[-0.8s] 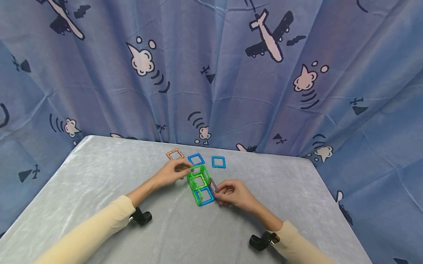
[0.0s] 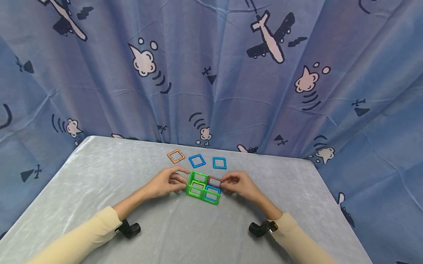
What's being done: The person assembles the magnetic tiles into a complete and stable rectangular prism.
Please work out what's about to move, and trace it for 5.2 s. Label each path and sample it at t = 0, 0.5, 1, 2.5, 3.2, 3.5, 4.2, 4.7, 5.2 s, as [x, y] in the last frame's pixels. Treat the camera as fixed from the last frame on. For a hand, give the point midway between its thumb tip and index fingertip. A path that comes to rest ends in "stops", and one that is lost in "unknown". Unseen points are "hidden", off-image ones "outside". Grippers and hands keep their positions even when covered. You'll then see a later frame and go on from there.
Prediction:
blue square magnetic tile: [219, 163] [219, 163] [219, 163] [219, 163] [219, 163] [220, 164] [228, 163] [233, 169] [234, 177]
right hand: [228, 183] [227, 180] [231, 173] [226, 166] [226, 169] [227, 168] [235, 166] [241, 169] [243, 172]

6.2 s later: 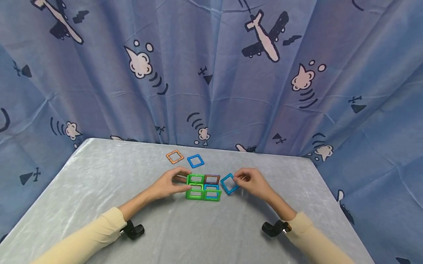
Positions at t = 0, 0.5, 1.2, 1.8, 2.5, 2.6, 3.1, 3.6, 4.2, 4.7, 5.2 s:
blue square magnetic tile: [229, 184] [229, 187] [228, 188] [226, 188] [225, 188] [225, 188] [223, 188] stops
right hand: [240, 179] [240, 182] [238, 184] [236, 185] [235, 184] [234, 184] [230, 184] [228, 183] [227, 183] [230, 180] [230, 179]

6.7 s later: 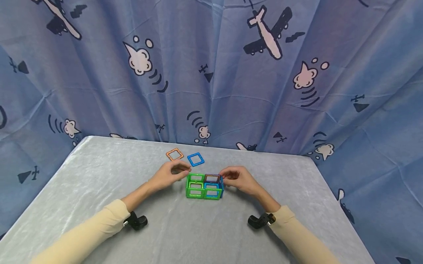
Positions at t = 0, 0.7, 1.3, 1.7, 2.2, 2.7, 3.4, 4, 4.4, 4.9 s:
orange square magnetic tile: [174, 155] [174, 155] [175, 155] [175, 154] [177, 155] [180, 155] [190, 171] [196, 177] [198, 180] [198, 181]
left hand: [196, 169] [182, 158] [182, 161] [183, 160] [181, 160] [184, 162] [193, 178] [197, 184] [200, 187] [202, 186]

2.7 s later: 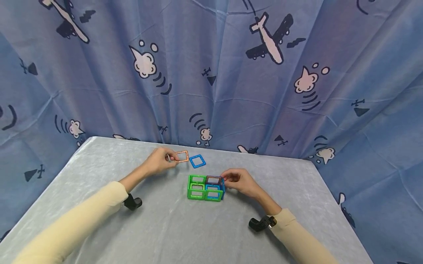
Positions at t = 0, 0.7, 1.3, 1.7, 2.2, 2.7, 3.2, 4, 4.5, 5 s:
orange square magnetic tile: [182, 156] [192, 172] [197, 178] [200, 182] stops
left hand: [186, 163] [194, 179] [199, 185] [202, 188] [203, 187] [202, 184] [199, 172] [196, 166] [199, 165] [204, 167]

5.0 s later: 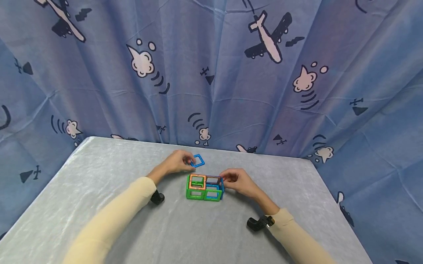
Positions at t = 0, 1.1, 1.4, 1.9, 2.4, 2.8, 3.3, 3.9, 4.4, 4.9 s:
blue square magnetic tile: [196, 161] [197, 160] [192, 159] [184, 160] [188, 160] [195, 161] [204, 170] [216, 182] stops
left hand: [202, 167] [202, 166] [196, 164] [188, 166] [193, 166] [198, 169] [207, 177] [219, 188] stops

